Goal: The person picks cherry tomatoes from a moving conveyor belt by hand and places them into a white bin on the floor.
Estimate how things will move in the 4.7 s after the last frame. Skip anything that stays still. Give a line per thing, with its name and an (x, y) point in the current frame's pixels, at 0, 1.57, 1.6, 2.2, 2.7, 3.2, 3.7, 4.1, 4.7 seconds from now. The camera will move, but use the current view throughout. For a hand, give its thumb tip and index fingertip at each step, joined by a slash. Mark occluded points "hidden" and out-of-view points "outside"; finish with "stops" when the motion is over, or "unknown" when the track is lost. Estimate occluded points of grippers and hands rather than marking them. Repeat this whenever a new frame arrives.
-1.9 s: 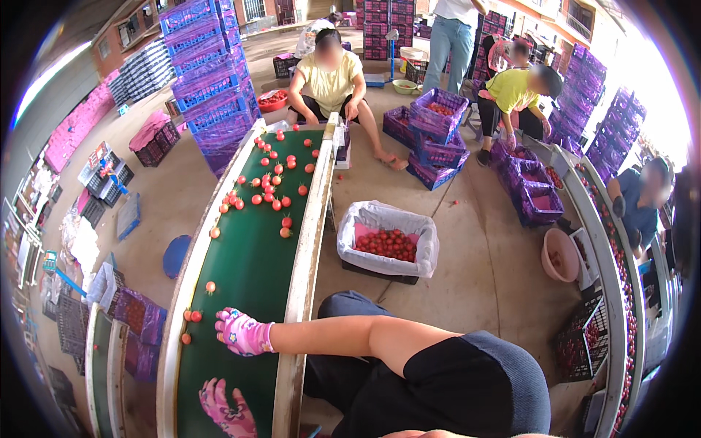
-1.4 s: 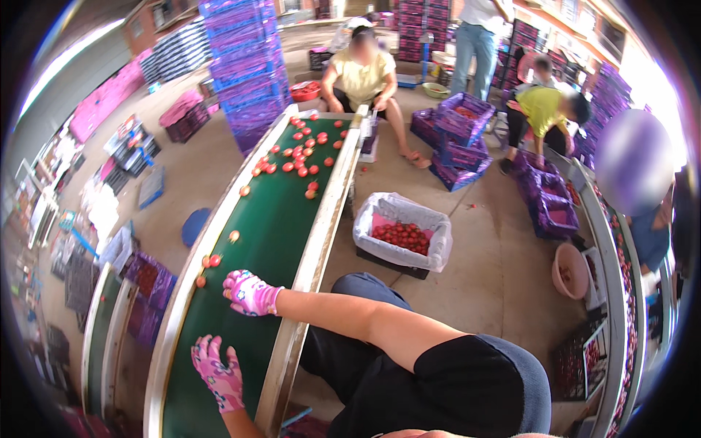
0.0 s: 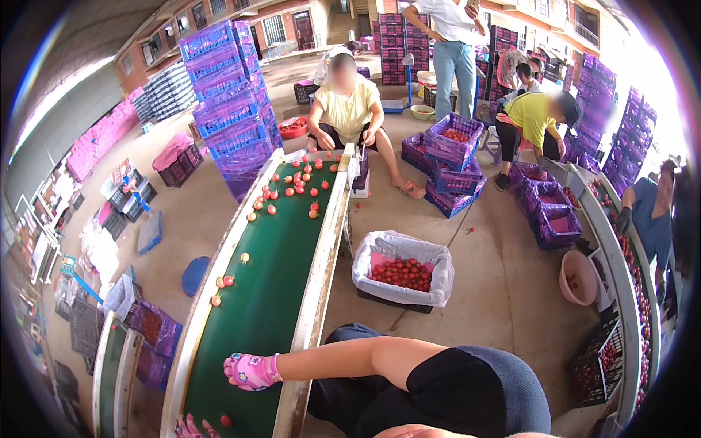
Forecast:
handful of red cherry tomatoes: hidden (218, 398) (219, 402) (219, 415) (221, 405) (222, 404) (220, 403) (221, 404) (212, 386)
left hand: (206, 424)/(189, 415) (179, 411)/(166, 406) (168, 428)/(156, 425) (191, 425)/(185, 423) outside unknown
right hand: (240, 389)/(238, 383) (206, 396)/(197, 395) (208, 400)/(199, 400) (206, 410)/(195, 412) (209, 404)/(201, 404) (208, 400)/(203, 402) (207, 400)/(203, 403) (205, 401)/(203, 406) (201, 377)/(197, 394)

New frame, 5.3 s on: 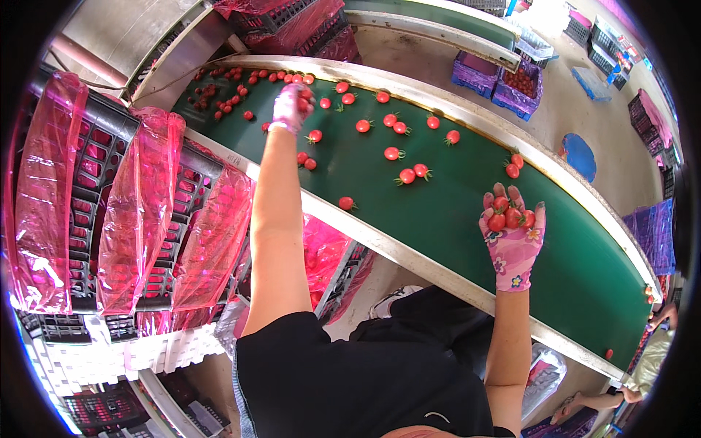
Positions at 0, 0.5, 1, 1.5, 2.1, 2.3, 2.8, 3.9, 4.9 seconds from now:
handful of red cherry tomatoes: (509, 216) (507, 215) (508, 214) (509, 210) (504, 206) (511, 205) (551, 373) hidden hidden
left hand: (304, 84)/(310, 89) (339, 125)/(339, 122) (404, 142)/(397, 127) (436, 156)/(443, 141) (469, 158)/(468, 147) (484, 150)/(484, 140) (544, 380)/(559, 374) (406, 227)/(415, 212) (480, 190)/(475, 158)
right hand: (541, 202)/(512, 187) (541, 203)/(511, 187) (541, 203)/(512, 187) (549, 205)/(517, 176) (539, 203)/(522, 199) (542, 199)/(525, 190) (555, 384)/(564, 369) (536, 285)/(545, 270) (491, 186)/(464, 180)

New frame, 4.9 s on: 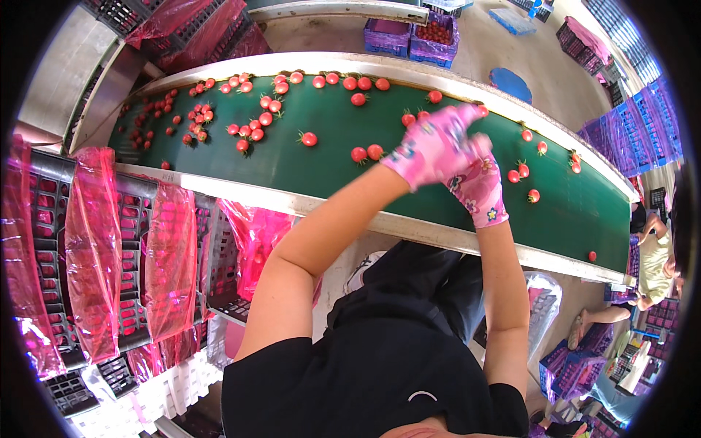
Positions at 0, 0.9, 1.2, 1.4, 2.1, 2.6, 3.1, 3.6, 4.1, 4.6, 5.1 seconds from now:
handful of red cherry tomatoes: hidden (452, 149) (455, 149) (459, 149) (465, 151) (467, 151) (464, 152) (390, 164) (506, 248) (517, 314) hidden
left hand: (477, 142)/(462, 114) (367, 79)/(361, 68) (319, 91)/(313, 75) (298, 65)/(301, 62) (294, 81)/(307, 85) (348, 102)/(347, 91) (369, 158)/(368, 139) (390, 156)/(390, 144) (505, 257)/(520, 243) (531, 318)/(539, 299) (443, 252)/(456, 244)
right hand: (481, 137)/(454, 136) (472, 130)/(446, 116) (476, 131)/(451, 117) (481, 134)/(457, 120) (484, 137)/(462, 123) (486, 137)/(465, 123) (480, 137)/(458, 125) (395, 151)/(389, 149) (509, 262)/(518, 244) (527, 319)/(528, 307) (551, 305)/(555, 292)

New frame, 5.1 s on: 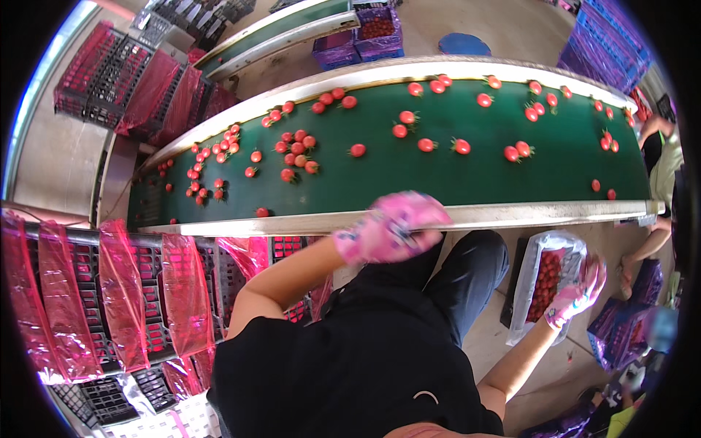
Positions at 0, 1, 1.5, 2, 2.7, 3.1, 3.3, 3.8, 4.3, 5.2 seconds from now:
handful of red cherry tomatoes: hidden hidden (402, 136) (395, 148) (385, 165) (413, 158) (440, 139) stops
left hand: (436, 233)/(448, 221) (260, 124)/(263, 116) (318, 107)/(318, 99) (342, 115)/(350, 116) (270, 96)/(290, 96) (294, 105)/(295, 101) (346, 92)/(345, 88) (406, 114)/(405, 106) (425, 118)/(423, 113) (370, 103)/(372, 94)
right hand: (589, 277)/(592, 261) (357, 106)/(358, 99) (394, 107)/(392, 108) (373, 134)/(382, 124) (382, 170)/(384, 162) (410, 144)/(403, 142) (459, 118)/(437, 109) (459, 122)/(436, 114) (469, 125)/(451, 119) (473, 128)/(453, 114)

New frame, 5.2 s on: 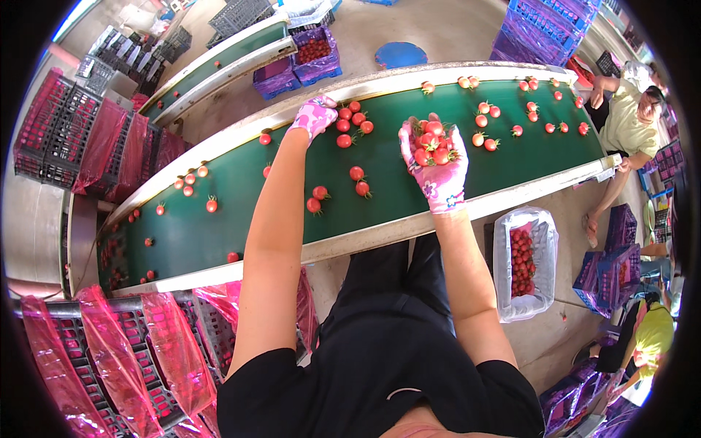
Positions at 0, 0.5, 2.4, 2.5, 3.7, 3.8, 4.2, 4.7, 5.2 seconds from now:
handful of red cherry tomatoes: hidden hidden hidden hidden (345, 134) (340, 150) (309, 178) (415, 227) (487, 264)
left hand: (340, 118)/(339, 109) (397, 125)/(392, 111) (362, 124)/(364, 108) (363, 124)/(366, 109) (340, 132)/(335, 121) (337, 142)/(329, 128) (288, 182)/(287, 171) (337, 197)/(344, 187) (412, 275)/(424, 265)
right hand: (457, 127)/(435, 116) (469, 131)/(446, 117) (536, 216)/(537, 199) (525, 203)/(523, 185) (352, 120)/(333, 114) (349, 133)/(317, 121) (328, 163)/(317, 153) (334, 210)/(332, 191) (508, 267)/(500, 256)

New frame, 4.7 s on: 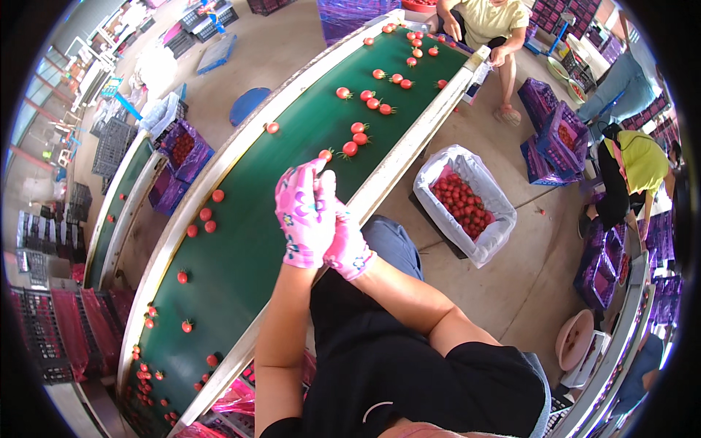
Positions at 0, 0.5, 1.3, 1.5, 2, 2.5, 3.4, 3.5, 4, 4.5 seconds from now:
handful of red cherry tomatoes: (391, 183) (462, 181) hidden hidden hidden hidden hidden hidden hidden hidden
handful of red cherry tomatoes: hidden hidden hidden hidden hidden (168, 338) (222, 299) (214, 298) (217, 306) (227, 311)
left hand: (322, 173)/(323, 164) (420, 197)/(424, 177) (231, 313)/(212, 301) (211, 354)/(202, 358) (154, 362)/(145, 348) (159, 336)/(159, 325) (204, 292)/(195, 280) (190, 292)/(180, 280) (168, 333)/(161, 328) (182, 317)/(176, 314)
right hand: (322, 197)/(310, 184) (479, 171)/(467, 168) (299, 225)/(286, 222) (266, 314)/(249, 309) (260, 316)/(246, 315) (258, 308)/(247, 306) (208, 283)/(207, 282) (203, 282)/(200, 292) (204, 288)/(207, 299) (211, 305)/(201, 295)

